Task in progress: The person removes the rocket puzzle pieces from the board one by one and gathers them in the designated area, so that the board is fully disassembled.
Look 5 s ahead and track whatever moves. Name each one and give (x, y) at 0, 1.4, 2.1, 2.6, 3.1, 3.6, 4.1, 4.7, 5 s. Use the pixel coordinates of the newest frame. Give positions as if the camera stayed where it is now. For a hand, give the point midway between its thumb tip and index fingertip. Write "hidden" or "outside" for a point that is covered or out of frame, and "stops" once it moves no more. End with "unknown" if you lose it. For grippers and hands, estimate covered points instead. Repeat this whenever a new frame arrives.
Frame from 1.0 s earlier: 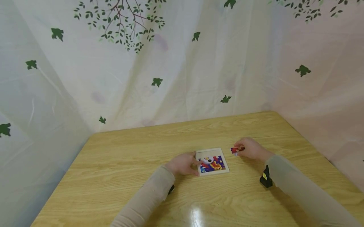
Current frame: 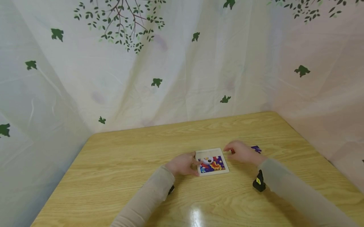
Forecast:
purple and red edge puzzle piece: (218, 159) (218, 158) (218, 158) (218, 158) (218, 158) (218, 156) (222, 154) (229, 156) (236, 155)
left hand: (201, 169) (202, 168) (209, 170) (209, 169) unknown
right hand: (225, 154) (214, 160) (214, 161) (214, 160) (214, 160) (215, 158) (218, 155) (227, 157) (232, 156)

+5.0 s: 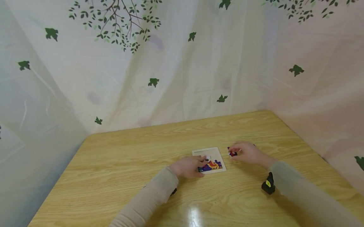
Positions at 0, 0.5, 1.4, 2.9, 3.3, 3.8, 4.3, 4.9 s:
purple and red edge puzzle piece: (233, 153) (249, 152) (258, 152) hidden hidden hidden (261, 161) (261, 161)
right hand: (229, 154) (244, 153) (254, 155) (248, 158) (240, 158) (225, 157) (211, 157) (205, 161)

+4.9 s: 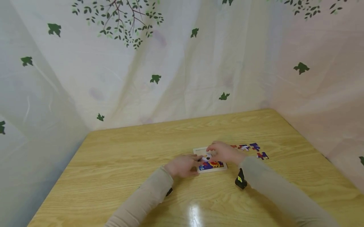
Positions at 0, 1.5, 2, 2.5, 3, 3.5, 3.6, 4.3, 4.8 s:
white rocket center puzzle piece: (208, 158) (208, 157) (208, 157) (208, 157) (208, 157) (208, 156) (207, 156) (207, 154) (216, 152)
right hand: (208, 156) (207, 158) (207, 158) (207, 158) (207, 157) (206, 157) (206, 157) (206, 153) (213, 150)

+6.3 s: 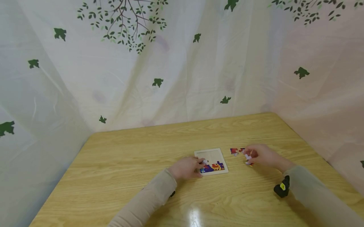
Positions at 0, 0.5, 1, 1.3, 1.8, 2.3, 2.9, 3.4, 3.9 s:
right hand: (245, 159) (248, 159) (248, 158) (248, 157) (248, 159) (249, 159) (246, 158) (239, 158) (226, 159)

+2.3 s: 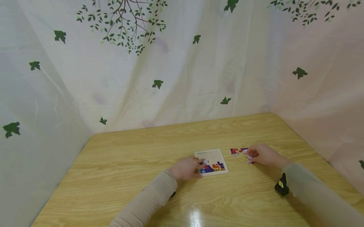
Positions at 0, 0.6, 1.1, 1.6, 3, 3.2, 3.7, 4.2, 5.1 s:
right hand: (249, 159) (246, 159) (239, 159) (226, 159) (206, 161) (204, 161) stops

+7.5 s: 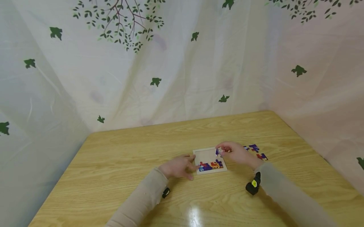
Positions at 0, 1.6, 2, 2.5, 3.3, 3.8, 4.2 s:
purple and white edge puzzle piece: (219, 152) (235, 157) stops
right hand: (218, 150) (233, 156) stops

